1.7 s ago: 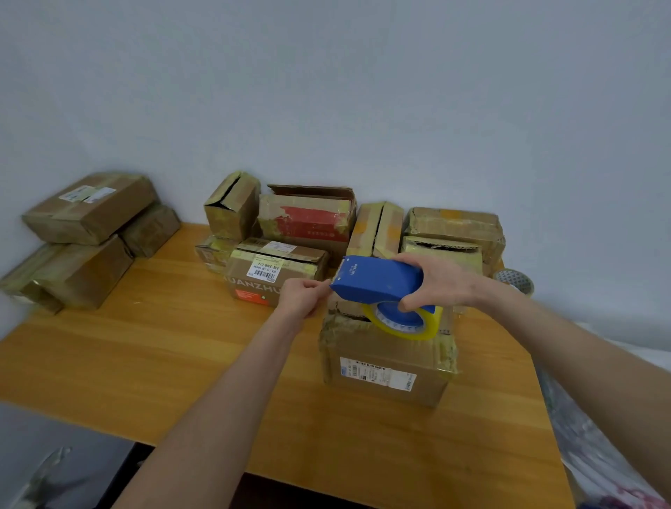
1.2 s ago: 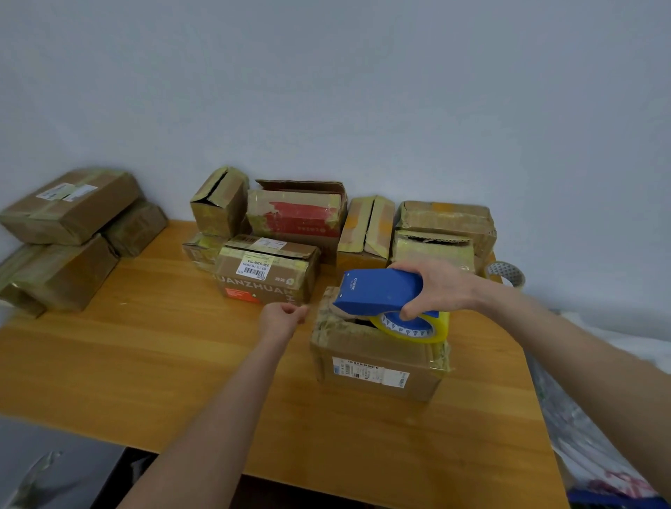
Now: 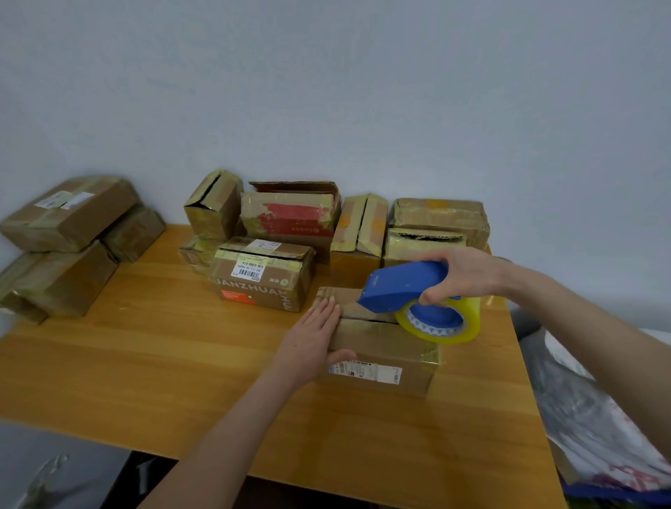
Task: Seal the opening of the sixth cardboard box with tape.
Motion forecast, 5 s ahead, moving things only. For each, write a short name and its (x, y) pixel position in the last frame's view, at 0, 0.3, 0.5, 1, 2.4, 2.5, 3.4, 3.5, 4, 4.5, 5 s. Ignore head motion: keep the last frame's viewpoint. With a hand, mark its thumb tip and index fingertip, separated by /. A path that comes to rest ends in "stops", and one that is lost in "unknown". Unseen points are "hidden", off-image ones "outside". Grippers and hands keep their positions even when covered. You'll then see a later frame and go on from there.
blue tape dispenser with yellow tape roll: (421, 299) (424, 301) (423, 301) (418, 300) (453, 314) (456, 315) (458, 331) (458, 332) (485, 351) (480, 359) (499, 379)
left hand: (358, 355)/(341, 296) (373, 360)/(351, 293) (372, 361)/(352, 297) (369, 355)/(355, 299) (360, 354)/(353, 305) (368, 355)/(359, 301) (387, 365)/(385, 308) (387, 365)/(384, 309) (379, 369)/(382, 318) (411, 376)/(411, 320) (410, 378)/(410, 322)
right hand: (417, 302)/(407, 279) (421, 303)/(415, 281) (415, 303)/(410, 279) (407, 301)/(406, 278) (446, 325)/(439, 295) (450, 326)/(439, 295) (459, 344)/(448, 303) (458, 347)/(447, 305) (486, 364)/(474, 324) (483, 382)/(479, 338) (512, 408)/(501, 363)

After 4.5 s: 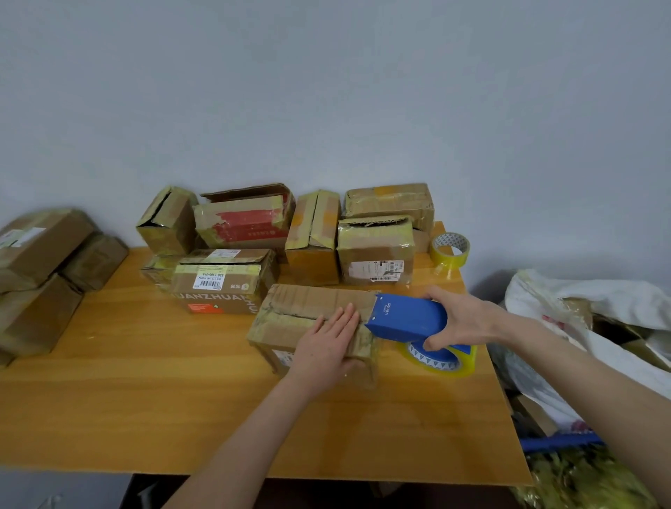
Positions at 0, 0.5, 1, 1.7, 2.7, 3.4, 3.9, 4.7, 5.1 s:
blue tape dispenser with yellow tape roll: (421, 330) (442, 345) (440, 348) (427, 345) (438, 322) (411, 295) (391, 292) (403, 264) (389, 272)
brown cardboard box with white side label: (313, 334) (319, 332) (318, 330) (318, 327) (315, 330) (330, 326) (334, 323) (354, 309) (347, 318)
left hand: (365, 356)/(359, 303) (364, 359)/(359, 305) (380, 357)/(374, 304) (379, 357)/(374, 306) (382, 328)/(358, 294) (362, 358)/(361, 311) (336, 335)/(308, 300) (360, 344)/(345, 290) (314, 266)/(340, 292)
right hand: (423, 350)/(420, 310) (453, 370)/(444, 330) (449, 371)/(436, 330) (428, 361)/(422, 334) (427, 325)/(439, 304) (403, 300)/(415, 280) (383, 300)/(392, 271) (402, 272)/(409, 248) (404, 289)/(389, 253)

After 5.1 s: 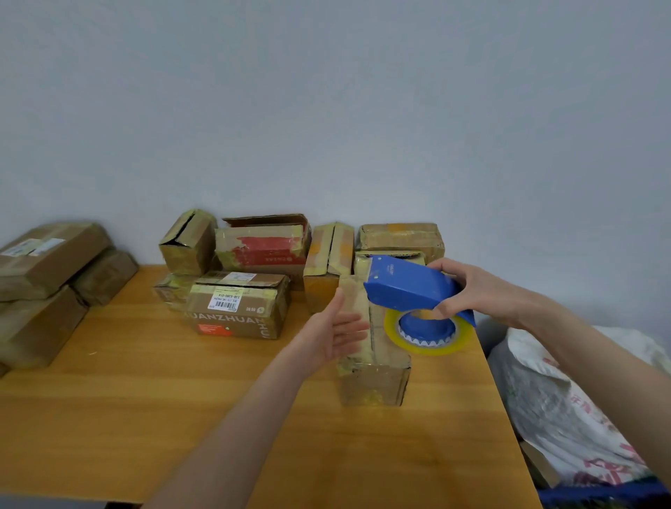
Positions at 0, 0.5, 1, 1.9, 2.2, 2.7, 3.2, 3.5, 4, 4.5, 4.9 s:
blue tape dispenser with yellow tape roll: (418, 301) (404, 329) (465, 361) (463, 362) (451, 365) (444, 369) (445, 369) (475, 372) (452, 376) (444, 376) (466, 382)
left hand: (343, 292)/(362, 319) (346, 318)/(352, 325) (300, 347)/(304, 358) (323, 355)/(325, 367) (317, 357)/(318, 369) (316, 357)/(303, 349) (365, 396)/(374, 348) (364, 398)/(374, 348) (366, 396)/(377, 348) (392, 398)/(394, 342) (385, 398)/(392, 343)
right hand: (434, 318)/(417, 284) (406, 344)/(395, 308) (461, 372)/(435, 325) (464, 378)/(444, 333) (451, 381)/(433, 340) (443, 387)/(427, 347) (437, 387)/(426, 342) (474, 387)/(457, 344) (455, 394)/(440, 351) (443, 392)/(432, 351) (470, 402)/(452, 358)

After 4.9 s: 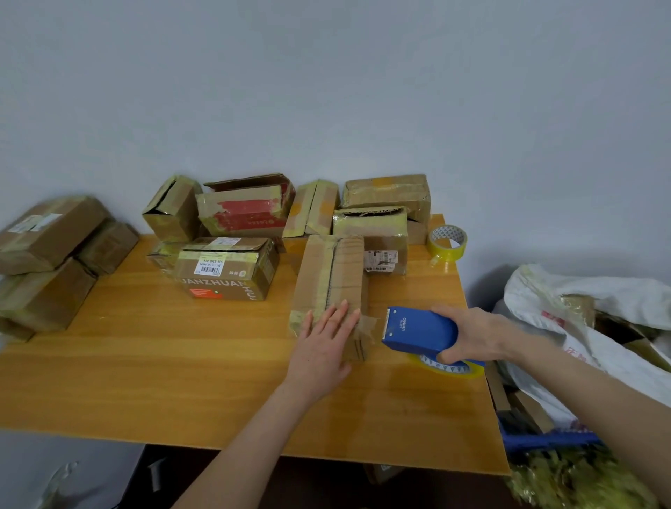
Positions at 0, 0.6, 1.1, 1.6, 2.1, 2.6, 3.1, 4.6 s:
blue tape dispenser with yellow tape roll: (430, 338) (409, 341) (412, 329) (400, 346) stops
brown cardboard box with white side label: (329, 297) (327, 296) (327, 298) (326, 297) (325, 299) (326, 299) (328, 297) (296, 322)
left hand: (351, 355)/(356, 302) (353, 355)/(356, 303) (358, 324)/(350, 290) (279, 316)/(273, 301) (295, 317)/(291, 312) (305, 327)/(295, 323) (314, 329)/(290, 287) (286, 337)/(291, 298)
right hand: (433, 357)/(422, 315) (396, 348)/(400, 320) (400, 314)/(415, 316) (394, 312)/(408, 316) (344, 315)/(363, 291) (346, 324)/(354, 302) (336, 324)/(353, 303) (315, 315)/(323, 282)

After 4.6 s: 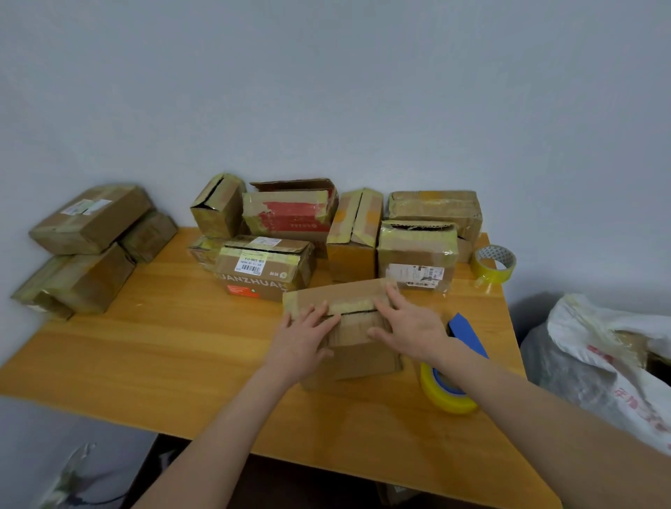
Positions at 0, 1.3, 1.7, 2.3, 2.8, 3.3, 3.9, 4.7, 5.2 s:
blue tape dispenser with yellow tape roll: (455, 367) (455, 367) (456, 365) (460, 361) (423, 316) (447, 342) (476, 360) (453, 368) (474, 367)
brown cardboard box with white side label: (343, 332) (372, 318) (371, 317) (369, 317) (368, 323) (368, 323) (368, 323) (368, 323) (371, 315)
left hand: (332, 345)/(339, 307) (390, 351)/(381, 312) (377, 359)/(380, 337) (381, 352)/(386, 316) (367, 288)/(375, 299) (311, 321)/(311, 331) (312, 333)/(310, 343) (317, 325)/(311, 302) (387, 374)/(399, 327)
right hand: (365, 327)/(372, 293) (398, 321)/(408, 302) (456, 372)/(484, 385) (451, 364)/(464, 359) (438, 343)/(427, 292) (451, 357)/(437, 304) (481, 376)/(466, 328) (457, 392)/(446, 344) (482, 394)/(465, 341)

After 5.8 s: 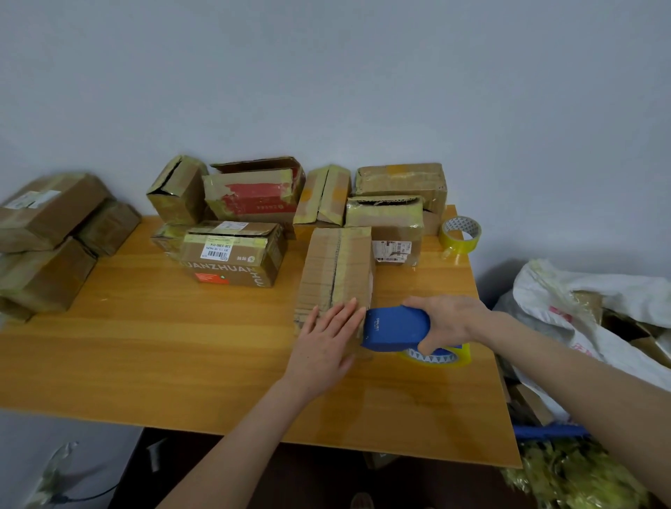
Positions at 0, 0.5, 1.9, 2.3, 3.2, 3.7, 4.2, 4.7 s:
blue tape dispenser with yellow tape roll: (411, 333) (428, 330) stops
brown cardboard box with white side label: (335, 290) (335, 294) (332, 294) (337, 293) (341, 288) (336, 285) (336, 289) (317, 289)
left hand: (352, 350)/(361, 303) (363, 349)/(365, 299) (291, 311)/(284, 306) (312, 319)/(304, 308) (323, 320)/(307, 281) (332, 335)/(334, 292) (310, 302)/(295, 278) (293, 298)/(289, 283)
right hand: (418, 349)/(402, 312) (414, 322)/(424, 310) (361, 305)/(381, 291) (360, 318)/(372, 282) (357, 318)/(366, 299) (358, 339)/(337, 294) (353, 300)/(365, 275) (324, 304)/(346, 294)

